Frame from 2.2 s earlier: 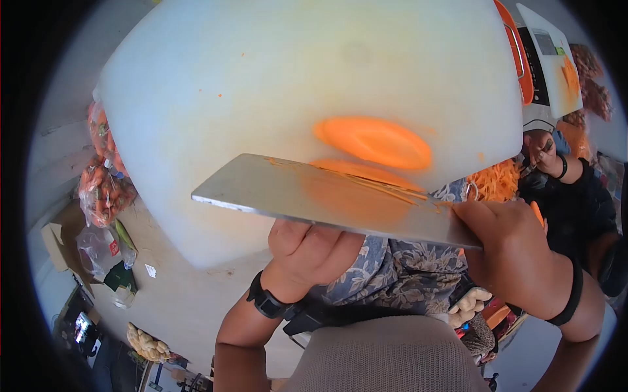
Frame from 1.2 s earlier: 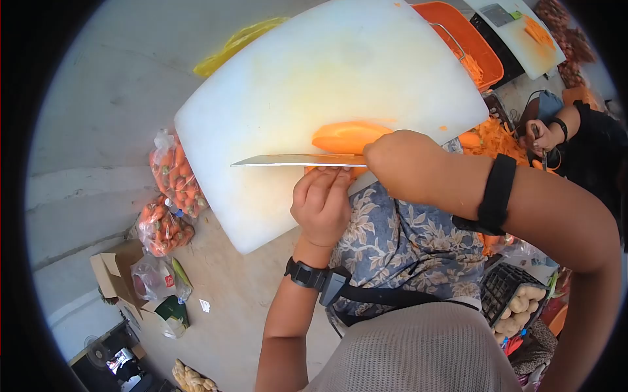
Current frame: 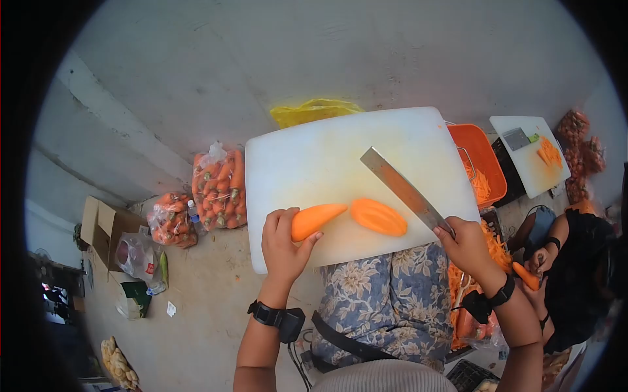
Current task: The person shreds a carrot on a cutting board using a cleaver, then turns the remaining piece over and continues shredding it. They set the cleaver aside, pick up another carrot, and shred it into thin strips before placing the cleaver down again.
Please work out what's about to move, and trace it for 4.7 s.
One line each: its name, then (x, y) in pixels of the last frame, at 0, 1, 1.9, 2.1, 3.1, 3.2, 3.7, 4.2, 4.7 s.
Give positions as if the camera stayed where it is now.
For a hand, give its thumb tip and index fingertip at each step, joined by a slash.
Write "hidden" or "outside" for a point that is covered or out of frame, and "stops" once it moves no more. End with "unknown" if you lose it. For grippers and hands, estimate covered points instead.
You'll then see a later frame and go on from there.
steel cleaver: (400, 187) (405, 180) (411, 179) (415, 176) (390, 209) (380, 223) (397, 243) (398, 249) (375, 246)
peeled carrot piece: (314, 220) (318, 197) stops
bunch of cut carrot slices and strips: (379, 217) (391, 222) (387, 228) (387, 228) (373, 226) (367, 227) (375, 224) (349, 232) (384, 225)
left hand: (317, 234)/(296, 211) (397, 244)/(395, 205) (397, 238)/(388, 220) (398, 238)/(388, 219) (380, 241)/(380, 230) (378, 242)/(378, 233) (370, 250)/(375, 242) stops
right hand: (436, 230)/(444, 233) (436, 219)/(444, 218) (438, 218)/(446, 218) (440, 218)/(447, 218) (436, 242)/(440, 236) (431, 253)/(433, 242) (450, 269)/(441, 246) (452, 265)/(436, 239) (442, 257)/(420, 231)

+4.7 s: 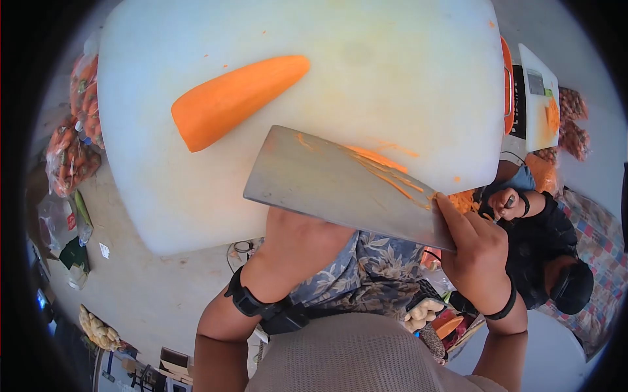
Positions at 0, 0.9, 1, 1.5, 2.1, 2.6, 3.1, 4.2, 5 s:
steel cleaver: (348, 188) (344, 208) (329, 205) (351, 211) (349, 203) (324, 188) (312, 179) (313, 175) (334, 191)
left hand: (343, 213)/(361, 196) (355, 221)/(360, 199) (350, 224)/(358, 206) (342, 227)/(353, 212) (337, 216)/(350, 195) (336, 214)/(351, 193) (338, 215)/(353, 193) (338, 209)/(358, 197) (340, 211)/(353, 193)
right hand: (456, 241)/(441, 196) (456, 236)/(445, 191) (451, 231)/(437, 183) (456, 258)/(447, 202) (458, 257)/(450, 209) (445, 241)/(432, 195) (441, 236)/(420, 186) (437, 237)/(420, 194) (448, 249)/(437, 209)

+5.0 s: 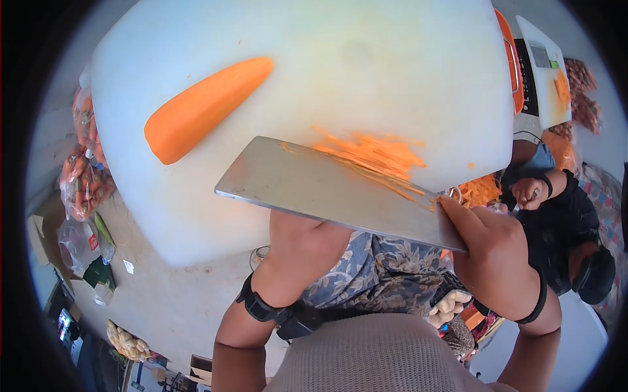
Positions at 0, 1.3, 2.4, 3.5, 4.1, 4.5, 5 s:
steel cleaver: (339, 191) (301, 164) (279, 174) (316, 199) (302, 189) (272, 179) (321, 204)
bunch of cut carrot slices and strips: (373, 156) (374, 154) (368, 154) (359, 157) (357, 158) stops
left hand: (346, 211)/(356, 191) (343, 207)/(360, 188) (332, 211)/(347, 198) (324, 217)/(340, 204) (320, 214)/(332, 199) (324, 210)/(338, 195) (326, 224)/(333, 208)
right hand: (463, 242)/(446, 200) (422, 217)/(425, 208) (409, 220)/(398, 184) (460, 254)/(439, 212) (448, 248)/(426, 210) (405, 217)/(407, 207) (458, 258)/(440, 216)

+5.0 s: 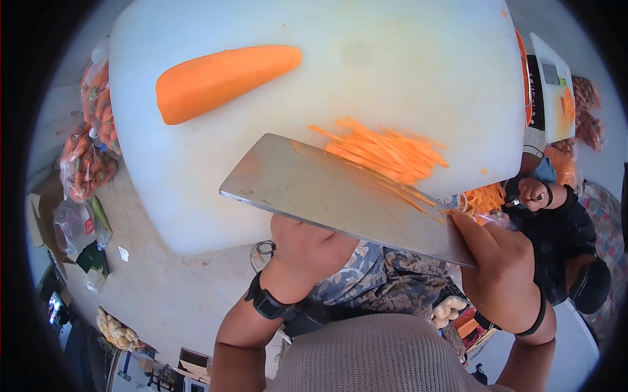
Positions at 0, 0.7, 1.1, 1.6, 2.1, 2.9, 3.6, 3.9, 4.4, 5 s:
steel cleaver: (343, 196) (325, 179) (311, 174) (325, 172) (310, 132) (299, 122) (291, 136) (306, 148) (287, 131) (325, 132)
left hand: (348, 216)/(359, 200) (342, 204)/(355, 187) (342, 209)/(356, 192) (344, 207)/(353, 189) (351, 196)/(360, 181) (351, 200)/(361, 185) (351, 196)/(361, 181) (345, 199)/(355, 181) (347, 193)/(357, 179) (345, 191)/(357, 181)
right hand: (473, 256)/(460, 213) (459, 243)/(447, 219) (443, 221)/(438, 205) (457, 239)/(445, 216) (428, 204)/(427, 192) (419, 208)/(418, 191) (418, 200)/(418, 184) (431, 221)/(434, 206) (409, 196)/(421, 193) (423, 206)/(442, 209)

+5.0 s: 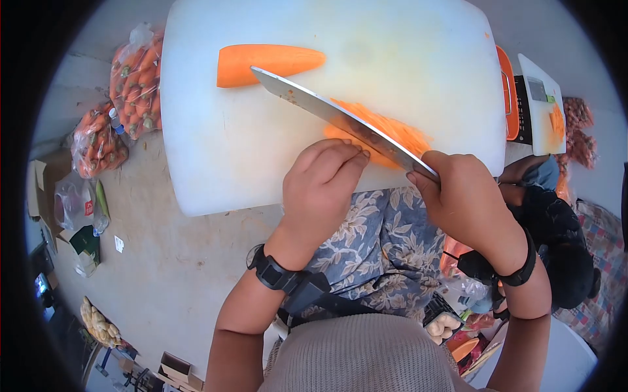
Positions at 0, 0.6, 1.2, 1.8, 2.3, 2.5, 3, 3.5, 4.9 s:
steel cleaver: (339, 118) (338, 123) (341, 95) (347, 123) (345, 103) (336, 122) (302, 113) (335, 124) (363, 143)
bunch of cut carrot slices and strips: (381, 132) (381, 128) (385, 132) (388, 129) (391, 134) (389, 135) (389, 133) (391, 132) (416, 141)
left hand: (351, 166)/(362, 156) (352, 167)/(361, 155) (350, 162)/(361, 156) (350, 168)/(367, 157) (357, 166)/(361, 161) (351, 165)/(356, 159) (350, 163)/(354, 159) (352, 162)/(354, 158) (244, 63)/(251, 26)
right hand: (416, 181)/(433, 185) (421, 190)/(436, 196) (402, 170)/(420, 177) (416, 190)/(425, 187) (402, 176)/(415, 175) (406, 187)/(417, 185) (391, 178)/(389, 170) (403, 191)/(416, 186) (395, 186)/(409, 199)

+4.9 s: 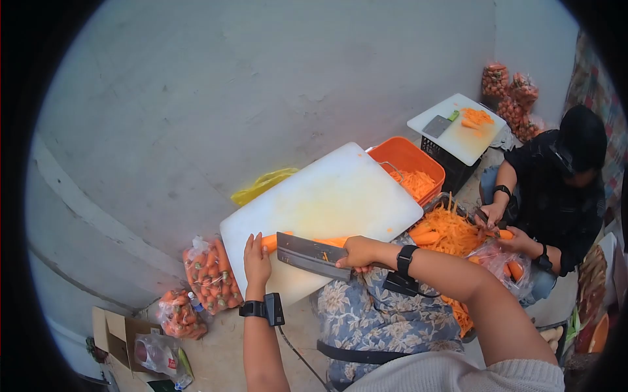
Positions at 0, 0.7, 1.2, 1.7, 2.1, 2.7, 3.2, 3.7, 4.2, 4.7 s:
steel cleaver: (311, 256) (358, 201) (384, 158) (346, 226) (406, 156) (335, 224) (328, 242) (344, 268) (338, 277) (348, 282)
peeled carrot piece: (272, 242) (276, 248) (278, 250) (278, 251) (279, 252) (321, 258) (318, 260) (321, 255) hidden hidden
bunch of cut carrot slices and strips: (334, 242) (406, 183) (406, 183) (406, 183) (406, 183) (406, 183) hidden hidden hidden hidden
left hand: (262, 248)/(257, 233) (278, 253)/(265, 246) (283, 258)/(268, 249) (284, 258)/(268, 249) (282, 258)/(267, 250) (325, 264)/(312, 253) (323, 270)/(313, 258) (313, 279)/(303, 265) (317, 283)/(310, 274) (326, 283)/(319, 273)
right hand: (337, 265)/(355, 269) (377, 215)/(386, 213) (398, 180)/(406, 178) (373, 235)/(379, 234) (413, 171)/(419, 174) (371, 232)/(379, 229) (375, 247)/(366, 237) (394, 254)/(370, 242) (386, 251)/(359, 241) (395, 249)/(363, 238)

